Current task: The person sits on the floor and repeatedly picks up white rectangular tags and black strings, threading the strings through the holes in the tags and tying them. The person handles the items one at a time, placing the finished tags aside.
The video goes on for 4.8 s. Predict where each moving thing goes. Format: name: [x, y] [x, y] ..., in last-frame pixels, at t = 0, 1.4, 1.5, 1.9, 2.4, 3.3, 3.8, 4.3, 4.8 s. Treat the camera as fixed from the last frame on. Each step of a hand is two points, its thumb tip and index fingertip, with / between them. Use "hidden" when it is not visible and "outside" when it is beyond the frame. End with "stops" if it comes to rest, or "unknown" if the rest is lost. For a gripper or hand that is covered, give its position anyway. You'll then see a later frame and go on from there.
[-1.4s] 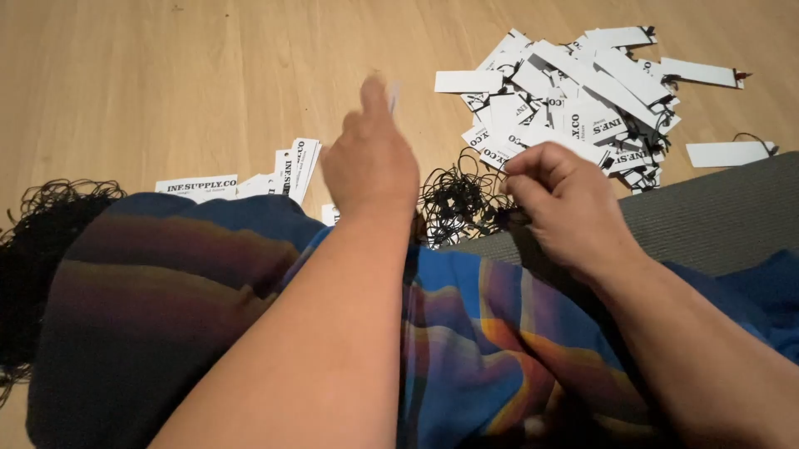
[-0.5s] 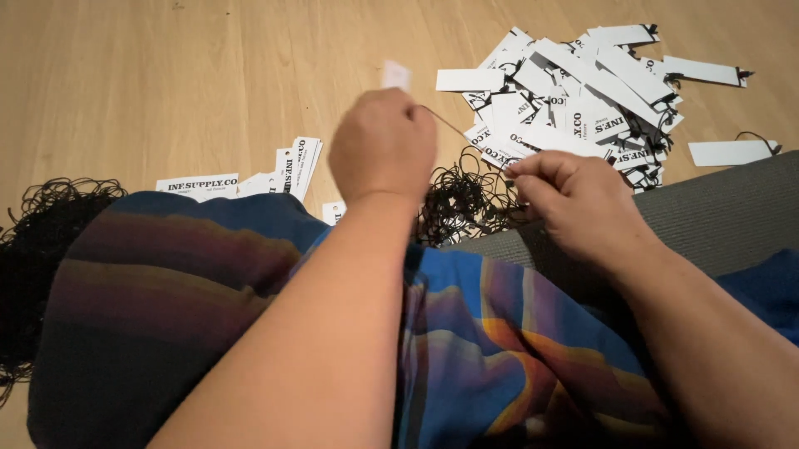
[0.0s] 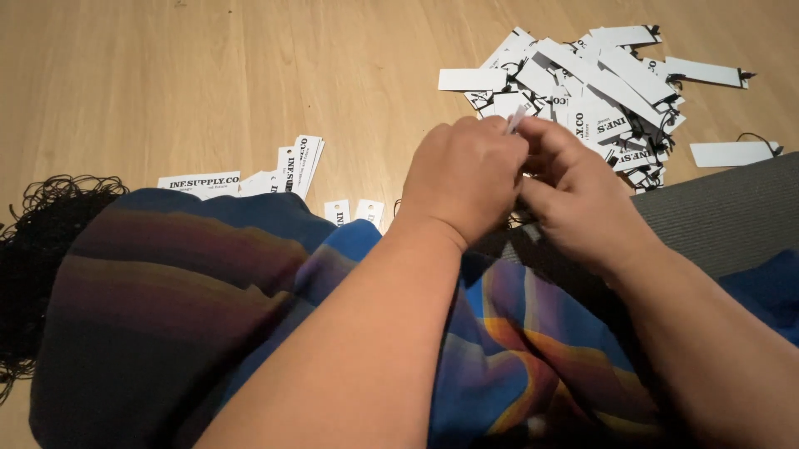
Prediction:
white paper tag: [516, 121] [474, 170] [484, 165] [509, 156] [512, 157] [494, 200] [510, 178] [489, 203] [497, 227]
black string: [519, 172] [530, 149] [531, 147] [519, 155] [522, 156] [521, 155] [520, 155] [514, 157] [509, 159]
left hand: [499, 164]/[503, 163] [466, 163]/[465, 112] [481, 160]/[467, 122] [489, 176]/[506, 181] [491, 173]/[499, 187] [526, 152]/[507, 187] [512, 160]/[504, 171] [492, 151]/[499, 160] [514, 184]/[509, 162]
right hand: [518, 184]/[506, 123] [535, 149]/[546, 119] [533, 151]/[537, 142] [515, 150]/[530, 172] [518, 157]/[532, 177] [519, 160]/[517, 172] [524, 168]/[519, 170] [516, 147]/[521, 176] [525, 168]/[518, 178]

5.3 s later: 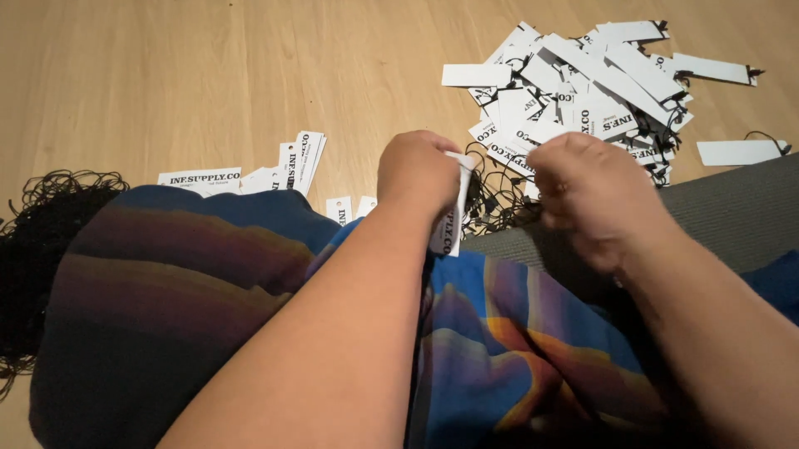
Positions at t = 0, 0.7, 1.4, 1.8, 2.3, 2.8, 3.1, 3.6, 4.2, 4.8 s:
white paper tag: [451, 206] [466, 224] [514, 159] [509, 176] [501, 167] [500, 168] [486, 196] [505, 167] [492, 190] [477, 209]
black string: [493, 168] [510, 180] [519, 153] [525, 136] [518, 142] [511, 158] [511, 154] hidden hidden hidden
left hand: [444, 171]/[456, 160] [520, 154]/[511, 168] [559, 167]/[520, 188] [522, 144]/[524, 160] [516, 145]/[499, 136] [499, 147]/[508, 164] [502, 147]/[502, 151] [515, 153]/[518, 173] [522, 142]/[513, 144] [516, 163]/[507, 174]
right hand: [531, 159]/[533, 162] [511, 169]/[510, 163] [528, 163]/[538, 152] [532, 147]/[536, 148] [521, 151]/[525, 151] [507, 173]/[505, 175] [517, 169]/[517, 165] [510, 164]/[511, 165] [516, 158]/[521, 160] [517, 176]/[514, 179]

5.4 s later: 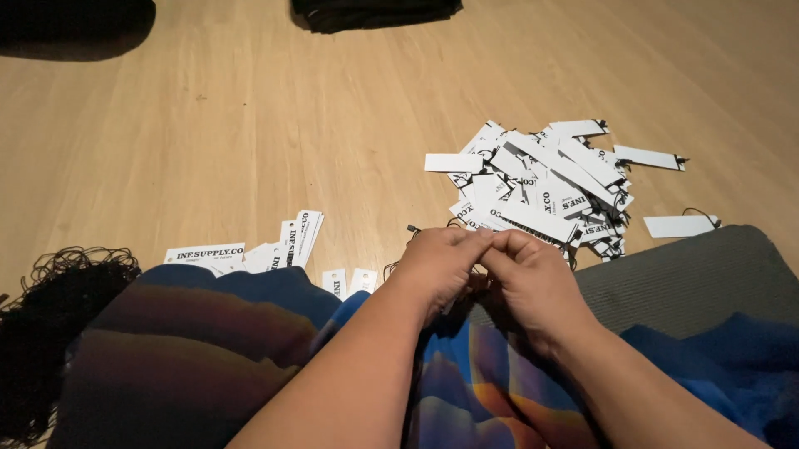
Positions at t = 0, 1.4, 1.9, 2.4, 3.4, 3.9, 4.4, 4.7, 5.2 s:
white paper tag: [467, 268] [484, 244] [460, 284] [481, 254] [457, 240] [541, 190] stops
black string: hidden hidden [489, 236] [496, 245] [452, 198] hidden hidden hidden hidden
black string: hidden hidden hidden hidden hidden hidden [473, 246] [469, 236] [468, 229]
small tangle of black strings: [475, 284] [475, 284] [475, 284] [475, 284] [462, 274] [456, 269] [463, 288] [453, 273] [447, 276]
left hand: [499, 236]/[500, 258] [494, 217]/[505, 242] [487, 231]/[485, 240] [487, 234]/[489, 240] [443, 195]/[458, 205] [423, 272]/[422, 259] [463, 254]/[475, 250] [415, 232]/[417, 238] [408, 253]/[427, 254]
right hand: [469, 240]/[472, 252] [484, 235]/[485, 241] [492, 235]/[490, 237] [498, 234]/[498, 243] [481, 243]/[465, 259] [503, 255]/[506, 243] [482, 250]/[479, 240] [503, 238]/[500, 240] [499, 231]/[495, 237]

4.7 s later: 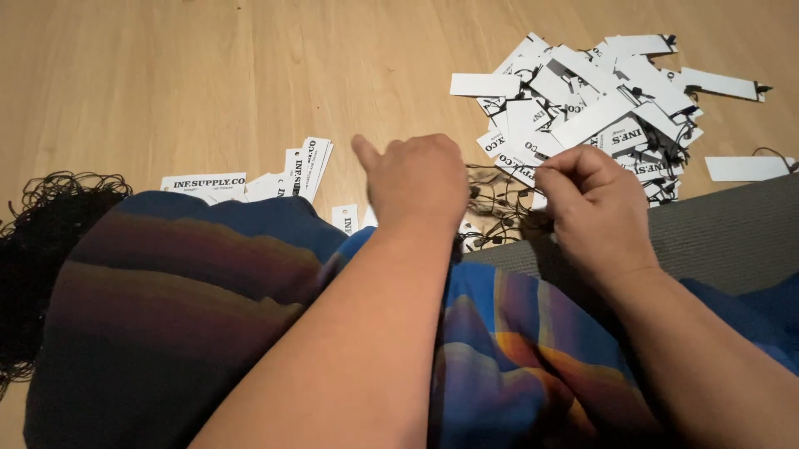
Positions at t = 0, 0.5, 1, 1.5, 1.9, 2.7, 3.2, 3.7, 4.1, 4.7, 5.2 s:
white paper tag: hidden hidden hidden hidden hidden [374, 142] [479, 202] [470, 200] [483, 220] [489, 209] [520, 204]
black string: [502, 168] [501, 161] [498, 189] [522, 191] [510, 203] [522, 198] [507, 168] [515, 170] [517, 168] [518, 169] [544, 179]
small tangle of black strings: [484, 210] [480, 212] [436, 197] [434, 198] [414, 177] stops
left hand: [439, 162]/[440, 170] [430, 186]/[451, 189] [383, 165]/[380, 152] [400, 187]/[391, 183] [325, 160]/[310, 155] [334, 103]/[348, 97] [487, 138]/[481, 116] [469, 147]/[471, 127] [505, 169]/[533, 143] [502, 148]/[499, 98] [538, 217]/[537, 199]
right hand: [541, 172]/[537, 174] [539, 163]/[533, 169] [542, 207]/[554, 226] [565, 158]/[569, 174] [519, 186]/[511, 184] [531, 180]/[514, 198] [507, 176]/[493, 193] [526, 170]/[513, 194] [522, 185]/[516, 203] [526, 173]/[529, 181] [531, 160]/[545, 167]

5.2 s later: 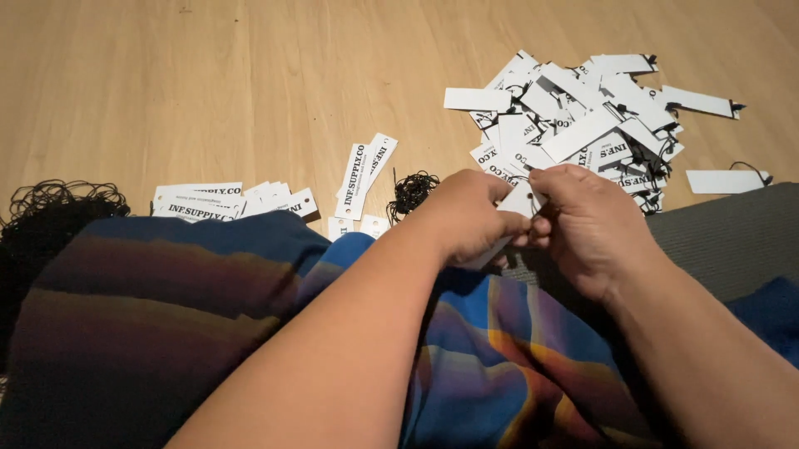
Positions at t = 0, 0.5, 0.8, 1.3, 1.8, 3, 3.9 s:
white paper tag: [509, 218] [463, 168] [492, 216] [486, 203] [493, 188] [486, 200] [464, 247]
black string: [532, 195] [510, 196] [511, 191] [514, 181] [516, 179] [496, 180] hidden
left hand: [527, 231]/[526, 213] [493, 105]/[492, 140] [547, 172]/[533, 194] [519, 178]/[497, 181] [513, 182]/[513, 195] [502, 171]/[511, 179] [518, 190]/[503, 187]
right hand: [520, 176]/[533, 183] [536, 219]/[537, 216] [555, 159]/[516, 163] [518, 189]/[517, 186] [514, 189]/[510, 188] [496, 198]/[490, 192] [504, 208]/[496, 213]

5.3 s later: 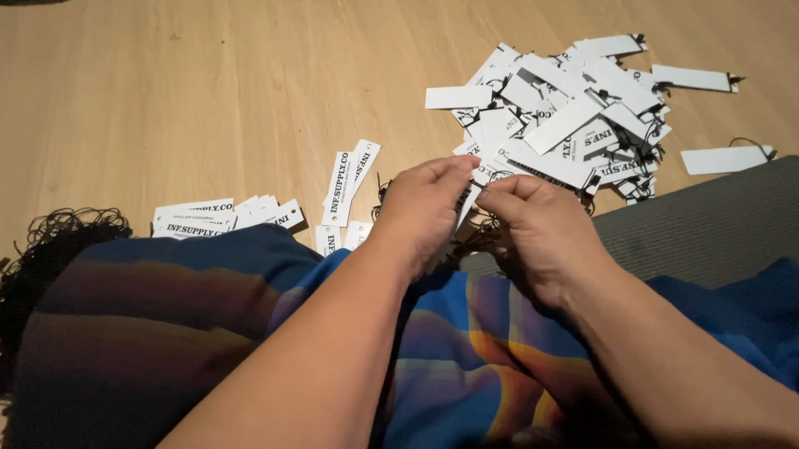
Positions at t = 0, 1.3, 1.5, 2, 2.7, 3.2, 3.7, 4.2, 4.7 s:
white paper tag: [462, 212] [448, 238] [442, 233] [443, 241] [427, 224] [416, 212] [604, 135] stops
white paper tag: [340, 188] [340, 188] [340, 188] [340, 188] [340, 188] [340, 188] [340, 188] [357, 170] [346, 180]
black string: [478, 185] [458, 194] [455, 195] [463, 202] [427, 177] [404, 160] hidden hidden hidden
left hand: [469, 164]/[476, 162] [464, 187]/[471, 193] [437, 185]/[448, 185] [459, 181]/[470, 194] [476, 222]/[481, 228] [407, 163]/[399, 169] [352, 226]/[344, 222] [395, 221]/[396, 200] [442, 179]/[453, 196]
right hand: [470, 200]/[475, 202] [463, 206]/[460, 210] [468, 206]/[467, 208] [464, 206]/[456, 207] [465, 202]/[459, 204] [444, 239]/[441, 249] [514, 199]/[526, 176] [495, 225]/[495, 229] [525, 184]/[525, 193]

